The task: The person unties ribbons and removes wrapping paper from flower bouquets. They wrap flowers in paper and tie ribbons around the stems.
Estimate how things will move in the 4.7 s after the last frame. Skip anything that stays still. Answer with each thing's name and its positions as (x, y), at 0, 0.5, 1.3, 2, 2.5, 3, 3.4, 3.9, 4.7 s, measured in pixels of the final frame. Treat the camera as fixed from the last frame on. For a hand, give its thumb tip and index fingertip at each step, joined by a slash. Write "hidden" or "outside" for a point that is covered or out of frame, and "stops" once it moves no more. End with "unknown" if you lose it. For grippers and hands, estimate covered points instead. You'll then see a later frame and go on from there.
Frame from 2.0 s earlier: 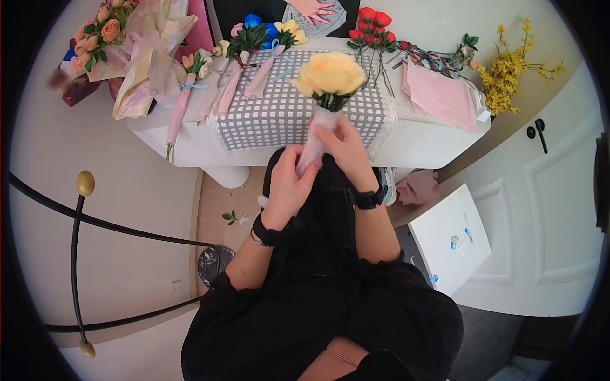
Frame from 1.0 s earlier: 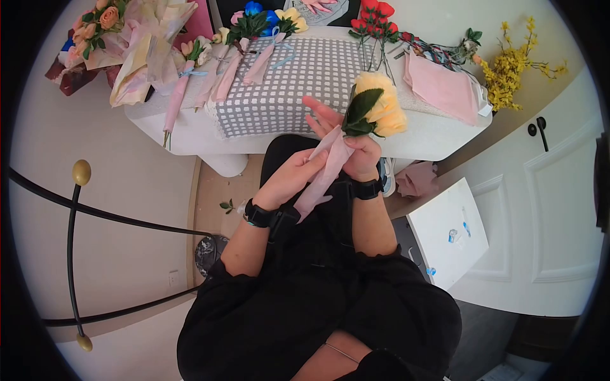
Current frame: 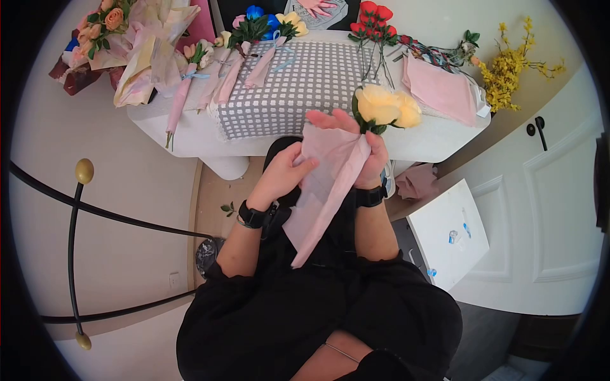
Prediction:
yellow rose bunch: (381, 112) (403, 115) (397, 123) (381, 110) (429, 76) (339, 19) (326, 32) stops
pink wrapping paper: (324, 189) (312, 166) (296, 167) (300, 157) (284, 125) (283, 133) (283, 129) (298, 121) (330, 149)
left hand: (313, 155)/(316, 145) (321, 161)/(314, 136) (245, 151)/(264, 142) (262, 138)/(261, 135) (239, 117)/(245, 122) (244, 130)/(251, 138) (246, 133)/(253, 139) (254, 125)/(259, 127) (273, 123)/(279, 135)
right hand: (372, 136)/(329, 107) (388, 115)/(370, 88) (375, 120)/(365, 109) (363, 122)/(352, 116) (415, 89)/(408, 82) (332, 30)/(337, 32) (333, 22)/(343, 20) (342, 138)/(349, 125) (385, 149)/(384, 148)

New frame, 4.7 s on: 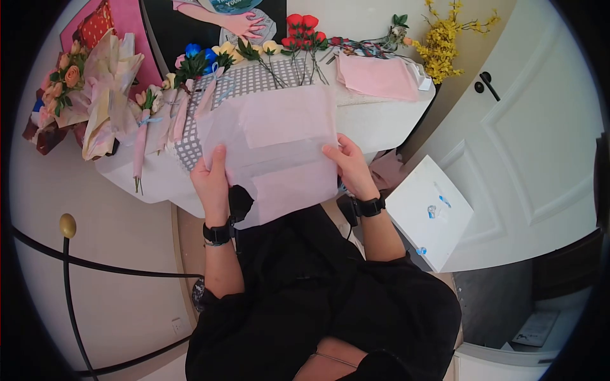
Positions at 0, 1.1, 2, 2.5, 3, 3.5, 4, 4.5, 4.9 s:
yellow rose bunch: (257, 55) (257, 55) (257, 55) (257, 55) (258, 53) (273, 39) (284, 44) stops
pink wrapping paper: (273, 154) (364, 90) (375, 74) stops
yellow rose bunch: (226, 56) (226, 56) (226, 56) (226, 56) (225, 56) (220, 45) (216, 23) (259, 54) (291, 74)
pink wrapping paper: (207, 98) (207, 98) (207, 98) (207, 98) (211, 86) (209, 80) (207, 77) (249, 138) (268, 179)
light blue ribbon: (217, 82) (217, 82) (217, 82) (217, 82) (217, 82) (216, 69) (211, 59) (250, 112) (270, 151)
left hand: (220, 145)/(228, 155) (228, 139)/(234, 145) (223, 142)/(231, 149) (207, 92)/(201, 87) (212, 98)/(203, 98) (208, 92)/(202, 93) (209, 89)/(204, 89) (251, 157)/(250, 153) (274, 186)/(267, 172)
right hand: (326, 142)/(325, 142) (400, 76)/(398, 71) (396, 69)/(399, 67) (371, 87)/(376, 82) (272, 80)/(277, 81) (282, 66)/(285, 67) (285, 71)/(288, 72) (271, 109)/(260, 107) (277, 152)/(267, 151)

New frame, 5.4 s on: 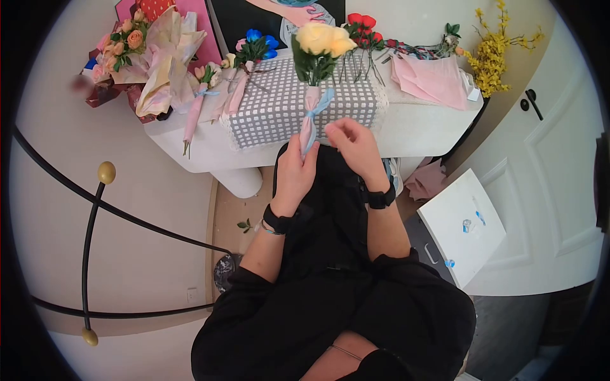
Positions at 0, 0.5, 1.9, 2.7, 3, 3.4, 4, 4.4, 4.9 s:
yellow rose bunch: (319, 51) (319, 59) (340, 74) (265, 64) (315, 66) (338, 99) (354, 100) (339, 81) (348, 87)
pink wrapping paper: (308, 129) (302, 125) (312, 128) (263, 114) (300, 120) (319, 169) (317, 157) (313, 144) (315, 147)
light blue ribbon: (314, 114) (310, 120) (311, 160) (421, 35) (418, 49) stops
left hand: (315, 144)/(308, 138) (308, 142)/(302, 139) (305, 152)/(306, 145) (268, 137)/(265, 138) (303, 143)/(296, 138) (323, 162)/(322, 152) (316, 152)/(320, 151) (303, 139)/(306, 136) (300, 140)/(303, 137)
right hand: (330, 128)/(332, 126) (317, 148)/(315, 157) (322, 131)/(325, 129) (379, 44)/(377, 45) (314, 107)/(310, 102) (322, 124)/(309, 122) (340, 124)/(312, 120) (333, 122)/(323, 113) (334, 120)/(328, 113)

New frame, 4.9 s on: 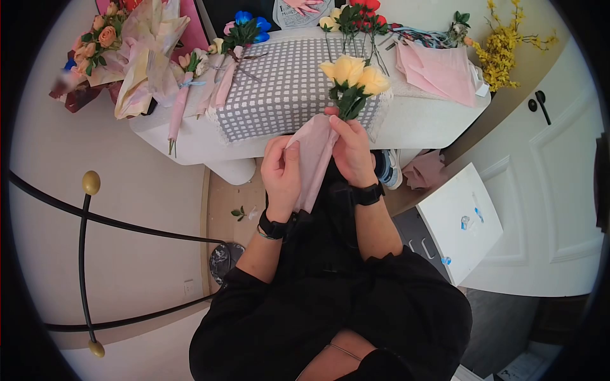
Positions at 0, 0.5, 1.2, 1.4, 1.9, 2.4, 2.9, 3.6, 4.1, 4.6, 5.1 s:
yellow rose bunch: (353, 85) (374, 99) (356, 86) (359, 92) (410, 118) (356, 32) (305, 16) (298, 29) stops
pink wrapping paper: (313, 158) (316, 158) (303, 154) (301, 158) (305, 176) (280, 188) (268, 183) (237, 157) (282, 165) (300, 167) (322, 177)
left hand: (294, 143)/(298, 140) (290, 143)/(295, 142) (265, 146)/(270, 141) (261, 148)/(266, 142) (269, 147)/(278, 149) (244, 166)/(252, 168) (245, 173)/(251, 175) (222, 161)/(231, 161) (219, 168)/(226, 146) (242, 153)/(253, 157) (267, 162)/(272, 156)
right hand: (334, 119)/(327, 110) (335, 121)/(335, 108) (332, 115)/(333, 110) (330, 119)/(332, 114) (387, 158)/(371, 161) (344, 65)/(332, 60) (302, 32)/(301, 35) (277, 155)/(271, 135) (319, 167)/(315, 160) (333, 158)/(345, 139) (361, 149)/(356, 141)

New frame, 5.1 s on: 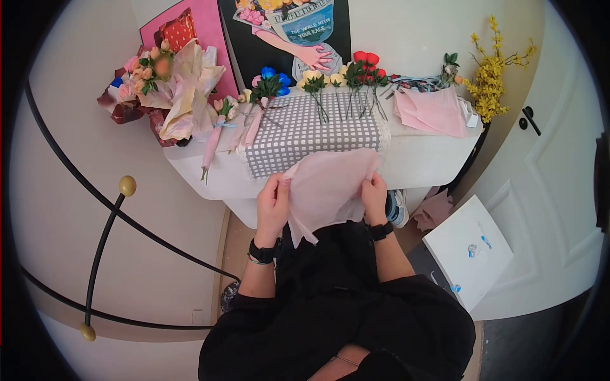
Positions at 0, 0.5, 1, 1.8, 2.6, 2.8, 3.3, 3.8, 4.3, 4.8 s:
pink wrapping paper: (328, 190) (321, 185) (332, 164) (432, 92) (427, 108) stops
blue and pink rose bunch: (269, 85) (269, 85) (269, 85) (269, 85) (269, 85) (269, 84) (291, 63) (335, 81) (311, 78) (265, 78)
pink wrapping paper: (254, 126) (254, 126) (254, 126) (254, 126) (256, 119) (257, 118) (280, 116) (321, 158) (307, 145) (279, 138)
dark brown ribbon: (263, 108) (263, 108) (263, 108) (263, 108) (263, 108) (263, 108) (283, 99) (326, 142) (311, 139) (305, 144)
left hand: (286, 180)/(291, 178) (267, 174)/(269, 171) (276, 153)/(278, 154) (278, 117)/(273, 112) (256, 133)/(248, 130) (259, 129)/(249, 128) (281, 131)/(276, 137) (323, 170)/(322, 160) (310, 150)/(311, 151) (284, 140)/(288, 141)
right hand: (364, 180)/(360, 174) (367, 171)/(362, 171) (388, 158)/(387, 154) (444, 108)/(437, 111) (421, 125)/(426, 122) (419, 121)/(422, 113) (336, 127)/(331, 128) (331, 114)/(325, 118) (315, 151)/(316, 157) (347, 155)/(347, 163)

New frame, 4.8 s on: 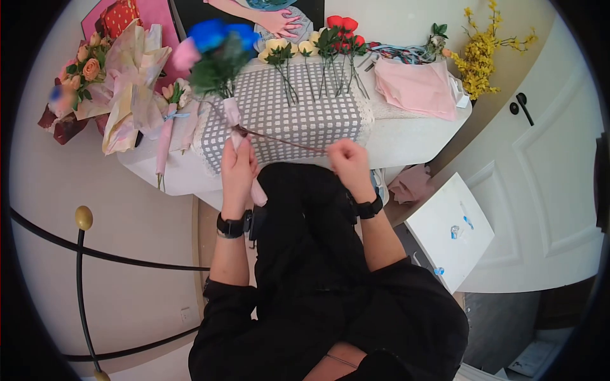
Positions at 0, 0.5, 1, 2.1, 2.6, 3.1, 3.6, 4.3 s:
blue and pink rose bunch: (217, 55) (281, 47) (309, 56) (238, 71) (334, 103) (348, 115) (352, 130) (357, 133)
pink wrapping paper: (238, 138) (272, 136) (283, 136) (244, 147) (303, 179) (305, 203) (299, 203) (303, 208)
dark brown ribbon: (272, 139) (267, 141) (286, 138) (392, 45) hidden hidden hidden hidden
left hand: (246, 139)/(250, 139) (268, 154)/(271, 145) (280, 159)/(277, 151) (253, 157)/(254, 159) (307, 195)/(301, 183) (305, 200)/(301, 192) (299, 204)/(295, 201) (309, 210)/(303, 199)
right hand: (325, 151)/(325, 160) (298, 143)/(299, 129) (310, 138)/(311, 133) (362, 76)/(354, 72) (306, 147)/(298, 148) (326, 159)/(318, 168) (300, 161)/(295, 158) (302, 176)/(288, 172)

